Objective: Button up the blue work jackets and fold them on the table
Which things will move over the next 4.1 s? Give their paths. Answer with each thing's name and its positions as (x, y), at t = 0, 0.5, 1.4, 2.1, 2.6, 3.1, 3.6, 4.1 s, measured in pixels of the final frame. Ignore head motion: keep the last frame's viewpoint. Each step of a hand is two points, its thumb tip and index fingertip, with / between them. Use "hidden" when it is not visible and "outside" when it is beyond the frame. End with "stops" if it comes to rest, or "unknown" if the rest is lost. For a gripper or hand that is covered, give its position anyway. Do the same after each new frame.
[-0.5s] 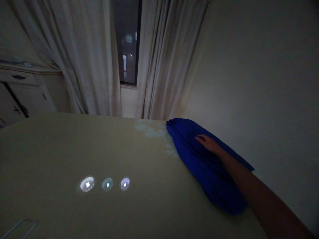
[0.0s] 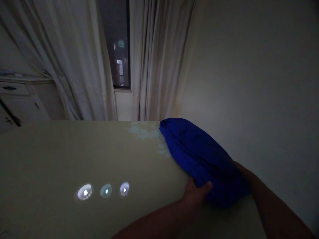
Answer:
folded blue work garment: (200, 158) (187, 160) (123, 149) (83, 130) (81, 127) stops
folded blue work garment: hidden hidden (77, 195) (64, 149) (29, 174) stops
blue work jacket with neon stripes: hidden hidden hidden hidden (130, 188) (127, 221) (147, 159) (138, 237)
left hand: (212, 183)/(203, 174) (178, 160)/(177, 158) (109, 172)/(125, 157) (101, 142)/(105, 134) (127, 194)/(133, 170) unknown

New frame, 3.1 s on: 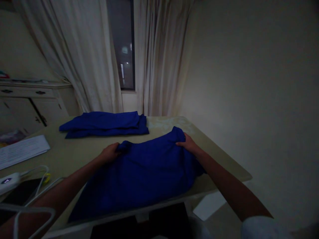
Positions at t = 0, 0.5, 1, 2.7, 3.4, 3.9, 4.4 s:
blue work jacket with neon stripes: (145, 173) (156, 134) (153, 175) (152, 171) (161, 163) (158, 164) (157, 170)
right hand: (176, 143)/(178, 132) (189, 134)/(185, 134) (192, 152)/(189, 149) (205, 141)/(210, 141) (214, 146)/(223, 146) (206, 145)/(212, 142) (196, 140)/(198, 136)

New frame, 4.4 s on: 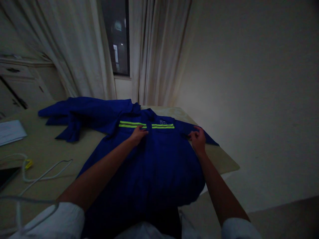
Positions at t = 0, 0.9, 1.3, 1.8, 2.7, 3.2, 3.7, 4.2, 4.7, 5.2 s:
left hand: (150, 133)/(145, 127) (151, 168)/(154, 154) (152, 168)/(155, 155) (147, 134)/(151, 129) (149, 136)/(155, 130) (148, 136)/(154, 130) (149, 135)/(154, 131) (153, 136)/(154, 130) stops
right hand: (191, 132)/(192, 128) (161, 130)/(162, 124) (150, 132)/(149, 127) (153, 130)/(151, 127) (153, 133)/(153, 132) (152, 134)/(151, 132) (152, 135)/(151, 136) (154, 150)/(157, 150) (152, 150)/(155, 145) (154, 149)/(155, 146)

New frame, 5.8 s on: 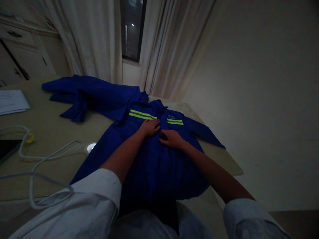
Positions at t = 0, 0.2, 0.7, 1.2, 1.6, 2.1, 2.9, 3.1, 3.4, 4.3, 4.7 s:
right hand: (159, 140)/(161, 137) (160, 138)/(161, 137) (158, 138)/(158, 137) (159, 141)/(161, 142) (159, 136)/(159, 137) (159, 141)/(162, 144) (160, 145)/(165, 150) (161, 146)/(165, 150) (159, 146)/(163, 149) (157, 144)/(161, 146) (158, 148)/(163, 151)

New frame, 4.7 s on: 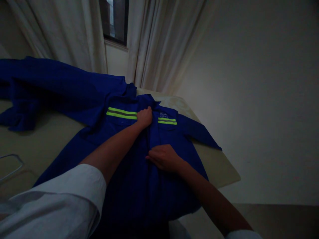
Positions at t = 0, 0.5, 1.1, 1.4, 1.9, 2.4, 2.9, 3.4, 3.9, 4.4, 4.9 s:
left hand: (151, 111)/(149, 112) (150, 109)/(148, 110) (156, 134)/(150, 123) (155, 132)/(150, 122) (155, 131)/(150, 121) (153, 124)/(148, 115) (151, 123)/(149, 118) (151, 125)/(150, 122) (153, 127)/(150, 118) (151, 124)/(150, 121) (148, 147)/(146, 149)
right hand: (145, 159)/(152, 160) (147, 161)/(154, 165) (143, 167)/(149, 168) (144, 171)/(150, 170) (146, 169)/(152, 165) (151, 173)/(148, 169) (144, 162)/(147, 152) (145, 152)/(140, 145) (149, 158)/(139, 155) (150, 153)/(147, 147) (150, 153)/(148, 147)

